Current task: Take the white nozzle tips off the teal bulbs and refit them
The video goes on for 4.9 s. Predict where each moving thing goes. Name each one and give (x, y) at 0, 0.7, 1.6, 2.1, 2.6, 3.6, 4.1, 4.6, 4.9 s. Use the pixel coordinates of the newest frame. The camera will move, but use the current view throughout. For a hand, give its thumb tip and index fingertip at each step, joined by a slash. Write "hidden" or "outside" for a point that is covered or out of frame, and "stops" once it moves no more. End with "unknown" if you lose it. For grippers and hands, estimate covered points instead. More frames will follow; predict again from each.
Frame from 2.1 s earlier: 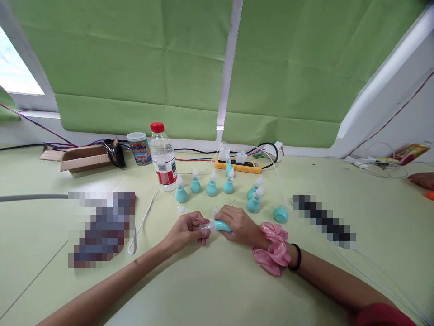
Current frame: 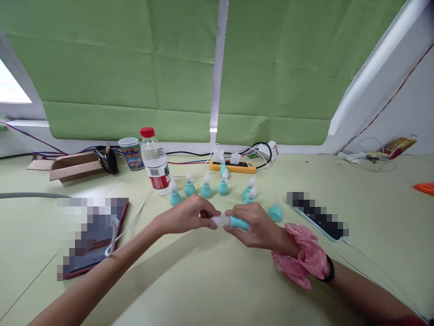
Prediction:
teal bulb: (239, 223) (196, 199) stops
white nozzle tip: (217, 220) (192, 187) stops
clear plastic nozzle connector: (176, 216) (176, 216) (192, 224) (203, 228) (206, 231) (207, 230) (206, 231) (207, 232) (205, 235)
left hand: (219, 224)/(222, 225) (194, 192)/(195, 189) (176, 226)/(182, 227) (204, 235)/(205, 217) (199, 235)/(212, 229) (203, 235)/(207, 233) (203, 230)/(209, 231) (203, 233)/(208, 235) (194, 220)/(196, 232)
right hand: (226, 225)/(225, 219) (239, 195)/(236, 191) (232, 207)/(227, 211) (211, 230)/(211, 228) (210, 233)/(209, 233) (211, 230)/(210, 231) (210, 234)/(209, 236) (211, 236)/(207, 238) (211, 236)/(207, 239)

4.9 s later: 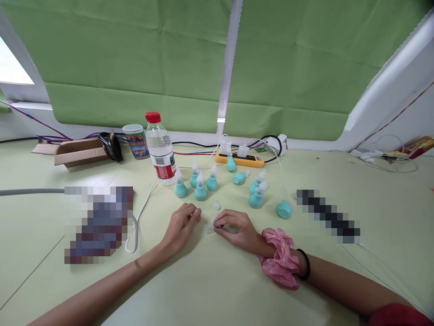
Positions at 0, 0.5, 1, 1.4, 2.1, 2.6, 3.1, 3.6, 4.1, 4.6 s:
left hand: (200, 211)/(202, 224) (210, 230)/(213, 225) (211, 230)/(213, 226) (211, 230)/(213, 227) (211, 229)/(213, 221) (211, 229)/(214, 225) (211, 229)/(212, 228) (211, 229)/(215, 229) (211, 232)/(218, 227) (211, 235)/(215, 228)
right hand: (217, 229)/(213, 232) (220, 225)/(215, 226) (217, 227)/(214, 226) (216, 228)/(214, 229) (216, 230)/(212, 228) (216, 229)/(212, 225) (216, 229)/(212, 227) (216, 230)/(212, 224) (216, 233)/(214, 222) (218, 206)/(214, 192)

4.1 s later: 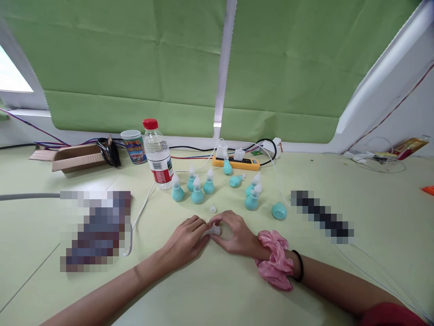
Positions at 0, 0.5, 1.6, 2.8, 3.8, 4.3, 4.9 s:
teal bulb: (279, 211) (279, 211) (274, 223) (226, 230) (231, 221) (241, 199) (240, 202)
white nozzle tip: (213, 209) (213, 209) (213, 209) (213, 209) hidden hidden (212, 190)
clear plastic nozzle connector: (214, 230) (212, 233) (209, 228) (210, 227) (214, 218) (225, 191) (225, 193)
left hand: (208, 235)/(214, 230) (208, 237)/(211, 231) (205, 231)/(209, 223) (209, 228)/(215, 221) (218, 219)/(224, 212) (215, 210)/(217, 208) (215, 196)/(211, 189)
right hand: (213, 235)/(211, 225) (215, 209)/(210, 195) (273, 224)/(270, 226) (221, 233)/(218, 228) (221, 233)/(222, 231) (225, 200)/(230, 207) (225, 203)/(229, 206)

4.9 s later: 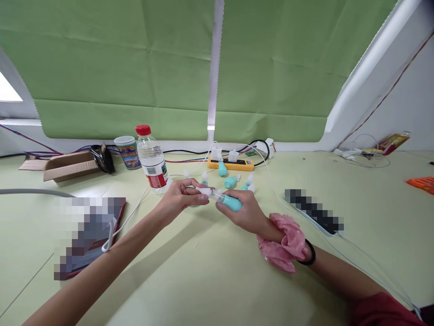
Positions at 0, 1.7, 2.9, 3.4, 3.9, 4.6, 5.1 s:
teal bulb: (191, 199) (191, 199) (191, 199) (191, 199) (191, 199) (201, 194) (214, 203)
teal bulb: (232, 203) (227, 190) stops
teal bulb: (172, 198) (172, 198) (172, 198) (172, 198) (172, 198) (180, 192) (199, 205)
teal bulb: (186, 187) (186, 187) (186, 187) (186, 187) (190, 184) (198, 180) (194, 193)
teal bulb with white tip: (203, 189) (203, 189) (203, 189) (203, 189) (203, 189) (209, 188) (213, 186)
teal bulb with white tip: (246, 203) (246, 203) (246, 203) (246, 203) (246, 203) (243, 202) (233, 211)
white nozzle tip: (191, 186) (191, 186) (191, 186) (191, 186) (199, 187) (208, 187) (217, 191)
white nozzle tip: (205, 192) (226, 177) (230, 178) stops
white nozzle tip: (170, 185) (170, 185) (170, 185) (170, 185) hidden hidden (204, 204)
white nozzle tip: (186, 176) (186, 176) (186, 176) (186, 176) hidden hidden (201, 183)
right hand: (218, 204)/(222, 207) (225, 179)/(229, 184) unknown

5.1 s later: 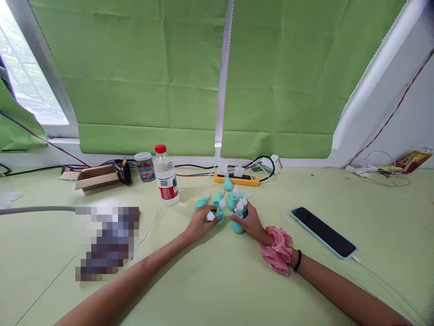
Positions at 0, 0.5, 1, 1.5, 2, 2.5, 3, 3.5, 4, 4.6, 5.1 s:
teal bulb: (205, 217) (204, 220) (208, 239) (213, 264) (217, 246) (222, 240) (221, 243) (220, 244) (218, 249) (219, 250) (219, 246)
white nozzle tip: (210, 216) (206, 220) (199, 213) (202, 249) (197, 235) hidden hidden hidden hidden hidden hidden
left hand: (220, 218)/(219, 212) (219, 218)/(217, 213) (211, 208)/(208, 212) (206, 247)/(212, 237) (202, 232)/(189, 244) (198, 235)/(201, 227) (204, 239)/(210, 234) (204, 238)/(206, 241) (201, 239)/(198, 249) (198, 240)/(198, 247) (204, 239)/(205, 245)
right hand: (228, 217)/(236, 209) (232, 213)/(245, 200) (240, 215)/(252, 202) (210, 273)/(204, 257) (212, 247)/(212, 242) (213, 244)/(212, 235) (213, 242)/(212, 236) (214, 243)/(213, 238) (213, 247)/(209, 243) (212, 248)/(209, 244) (213, 246)/(212, 241)

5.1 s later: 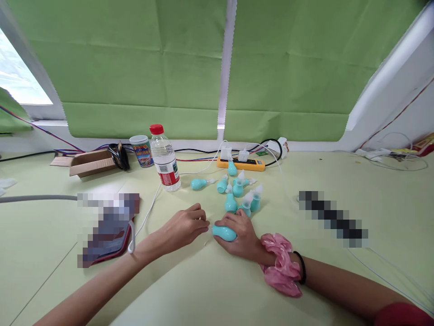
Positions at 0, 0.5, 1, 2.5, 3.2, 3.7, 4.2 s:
teal bulb: (224, 233) (226, 233) (223, 234) (286, 177) (272, 192) stops
teal bulb: (197, 184) (197, 184) (197, 184) (197, 184) (201, 196) (234, 242) (234, 255)
clear plastic nozzle connector: (209, 228) (209, 228) (208, 231) (199, 220) (199, 220) (199, 220) hidden
white nozzle tip: (211, 181) (211, 181) (211, 181) (211, 181) (209, 178) (217, 233) (203, 223)
left hand: (208, 227)/(210, 233) (198, 212)/(202, 212) (213, 243)/(212, 225) (205, 192)/(209, 180) (205, 199)/(206, 189) (220, 254)/(220, 250) (206, 208)/(201, 234)
right hand: (218, 233)/(217, 229) (216, 236)/(217, 228) (212, 242)/(212, 232) (275, 173)/(276, 166) (270, 185)/(272, 177) (222, 243)/(215, 229) (221, 262)/(218, 251)

